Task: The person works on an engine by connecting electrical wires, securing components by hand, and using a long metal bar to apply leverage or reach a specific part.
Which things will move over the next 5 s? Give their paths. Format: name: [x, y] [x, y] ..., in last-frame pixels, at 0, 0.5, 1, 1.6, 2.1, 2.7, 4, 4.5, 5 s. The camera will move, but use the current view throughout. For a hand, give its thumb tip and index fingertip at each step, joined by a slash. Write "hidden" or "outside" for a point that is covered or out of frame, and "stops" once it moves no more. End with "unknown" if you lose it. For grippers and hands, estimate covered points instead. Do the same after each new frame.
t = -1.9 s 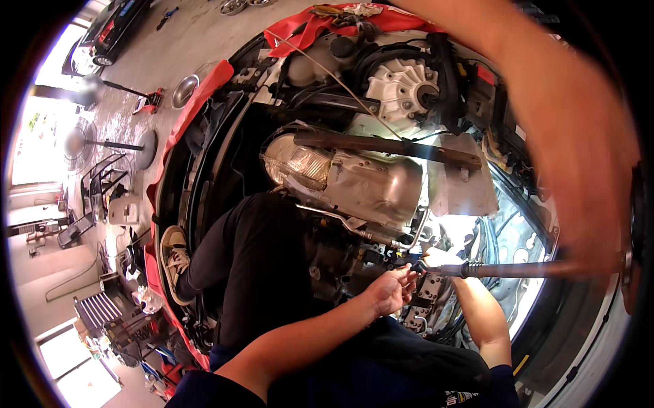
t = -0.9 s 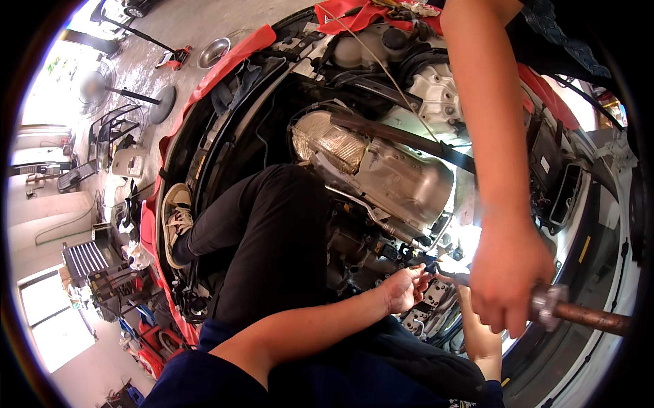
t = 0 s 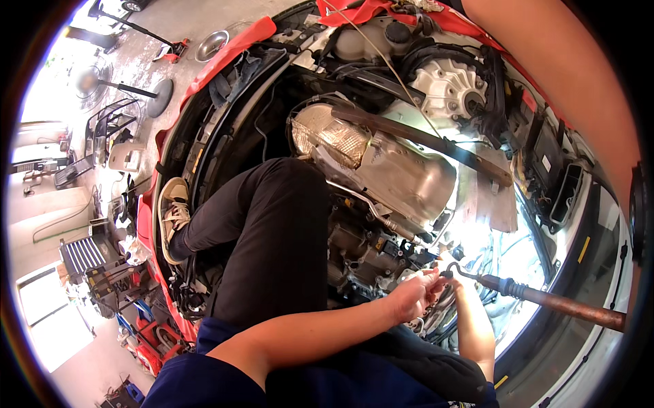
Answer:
small black tool with wire loop: [445, 273] [432, 302] [411, 304] [408, 309] [404, 307] [421, 296] [427, 301] [407, 299] [411, 287]
left hand: [436, 269]/[442, 270] [423, 288]/[430, 295] [411, 293]/[411, 305] [406, 306]/[402, 318] [400, 301]/[389, 316] [418, 283]/[419, 297] [424, 287]/[422, 298] [406, 289]/[403, 306] [414, 280]/[415, 286]
right hand: [436, 270]/[437, 267] [438, 274]/[439, 273] [434, 283]/[435, 284] [431, 280]/[430, 283] [432, 271]/[425, 274] [431, 283]/[423, 278] [433, 278]/[432, 282] [429, 268]/[416, 262] [427, 268]/[424, 264]

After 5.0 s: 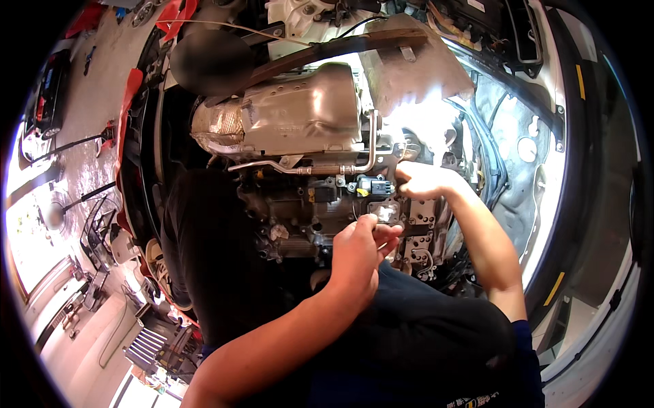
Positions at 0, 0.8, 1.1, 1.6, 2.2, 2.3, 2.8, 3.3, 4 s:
long rusty curved metal bar with attached work lamp: [322, 51] [322, 51] [322, 51] [322, 51] [285, 62] [274, 60] [438, 19] [466, 44] [386, 27]
small black tool with wire loop: [376, 226] [344, 185] [363, 168] [373, 214] [367, 223] [373, 226] [379, 222] [386, 222] [387, 229]
left hand: [374, 216]/[381, 222] [346, 175]/[337, 198] [378, 165]/[350, 189] [393, 218]/[367, 220] [384, 235]/[358, 233] [389, 241]/[365, 235] [394, 231]/[370, 227] [398, 229]/[381, 227] [404, 235]/[386, 230]
right hand: [405, 188]/[402, 183] [377, 186]/[381, 163] [386, 177]/[399, 154] [459, 165]/[464, 152] [307, 65]/[288, 57] [311, 59]/[287, 49] [447, 102]/[447, 69] [469, 108]/[475, 88] [411, 191]/[421, 177]

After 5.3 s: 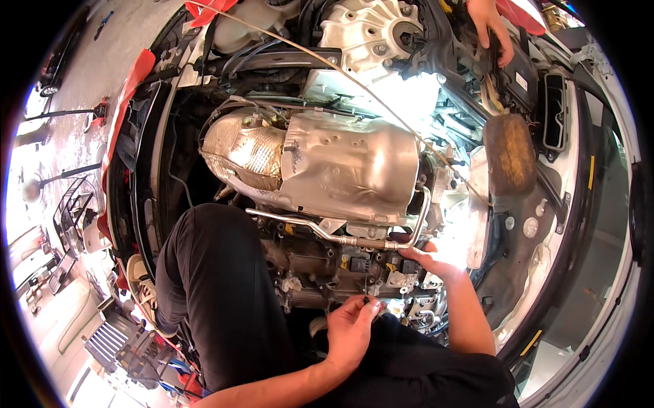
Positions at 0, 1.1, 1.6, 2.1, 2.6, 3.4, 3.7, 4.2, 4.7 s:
small black tool with wire loop: [372, 302] [379, 303] [400, 291] [391, 302] [382, 301] [385, 294] [404, 295] [404, 279] [397, 269]
left hand: [374, 304]/[380, 307] [391, 305]/[386, 300] [415, 295]/[403, 289] [400, 312]/[393, 303] [389, 306]/[380, 290] [395, 285]/[385, 281] [413, 291]/[395, 284] [403, 289]/[392, 291] [392, 290]/[388, 286]
right hand: [399, 251]/[400, 243] [398, 247]/[403, 244] [390, 246]/[406, 254] [392, 243]/[405, 247] [404, 249]/[415, 241] [407, 244]/[410, 231] [407, 244]/[406, 239] [402, 241]/[405, 241] [400, 245]/[401, 244]

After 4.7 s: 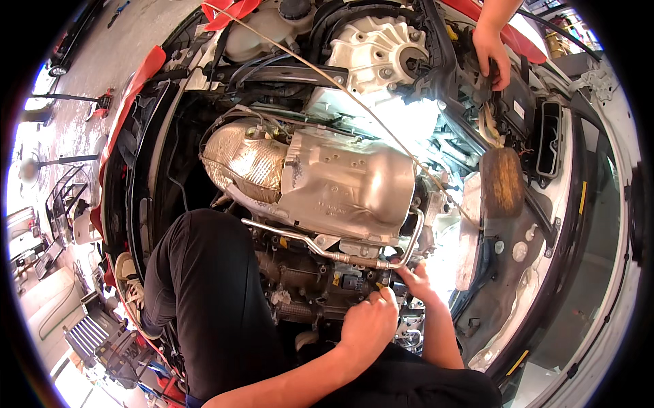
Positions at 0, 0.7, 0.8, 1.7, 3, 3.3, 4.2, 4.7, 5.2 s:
small black tool with wire loop: [388, 288] [388, 284] [389, 283] [386, 272] [370, 300] [364, 296] [384, 290] [384, 293] [387, 285]
left hand: [382, 308]/[378, 304] [385, 299]/[374, 292] [385, 291]/[376, 277] [355, 279]/[353, 271] [329, 191]/[340, 156] [328, 186]/[341, 145] [337, 190]/[343, 154] [356, 181]/[360, 143] [356, 182]/[359, 144]
right hand: [392, 265]/[393, 264] [391, 292]/[400, 274] [391, 286]/[399, 271] [383, 280]/[402, 266] [367, 302]/[376, 299] [359, 301]/[369, 298] [383, 304]/[384, 288] [392, 288]/[380, 285] [379, 281]/[385, 290]

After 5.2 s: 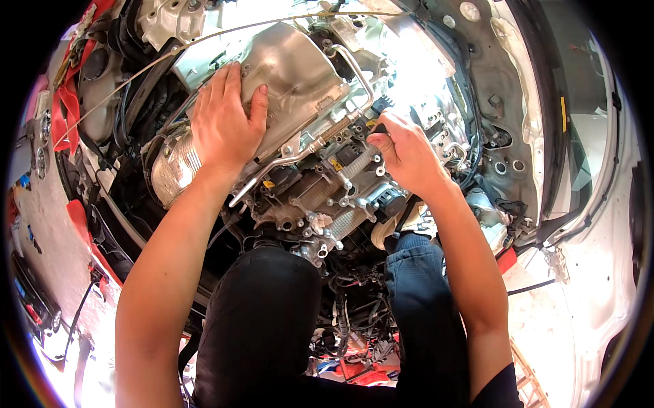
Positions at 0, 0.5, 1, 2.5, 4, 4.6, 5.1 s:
long rusty curved metal bar with attached work lamp: [307, 13] [307, 13] [307, 13] [307, 13] [307, 13] [307, 13] [320, 6]
small black tool with wire loop: [379, 131] [372, 118] [372, 127] [376, 124] [371, 144] [374, 143] [379, 126]
left hand: [262, 87]/[234, 64] [297, 140]/[289, 113] [398, 155]/[383, 147] [378, 159]/[367, 145] [372, 147]/[365, 151] [384, 150]/[364, 144] [311, 30]/[247, 23]
right hand: [369, 135]/[384, 136] [372, 125]/[381, 127] [373, 128]/[384, 129] [369, 130]/[386, 131] [392, 128]/[381, 111] [388, 149]/[377, 133] [385, 145]/[371, 123]

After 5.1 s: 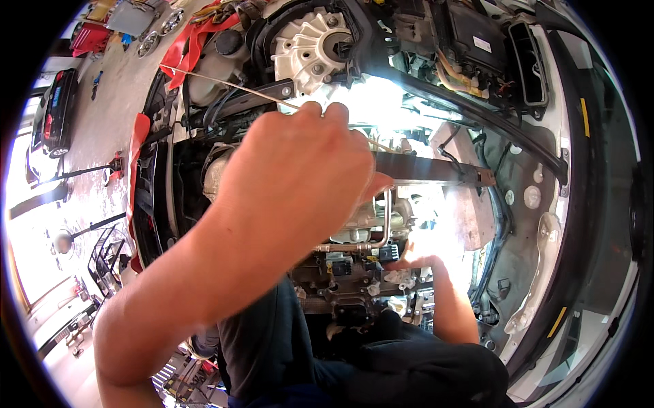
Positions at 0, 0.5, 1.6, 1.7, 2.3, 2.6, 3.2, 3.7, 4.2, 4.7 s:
long rusty curved metal bar with attached work lamp: [383, 165] [340, 126] [349, 131] [347, 128] [323, 126] stops
small black tool with wire loop: [375, 269] [375, 269] [375, 269] [375, 269] [381, 269] [378, 277] [370, 279] [370, 294] [382, 285] [386, 282]
left hand: [360, 185]/[323, 152] [238, 181]/[221, 167] [266, 170]/[262, 146] [268, 164]/[270, 138] [390, 281]/[374, 259] [388, 279]/[376, 270] [371, 296]/[377, 284] [372, 287]/[375, 283] [381, 289]/[383, 287] [385, 289]/[388, 296]
right hand: [386, 273]/[391, 247] [394, 273]/[403, 238] [402, 265]/[400, 230] [402, 265]/[402, 231] [399, 269]/[405, 243] [399, 268]/[408, 254] [397, 268]/[405, 249] [396, 270]/[409, 254] [398, 269]/[409, 251] [401, 266]/[412, 255]

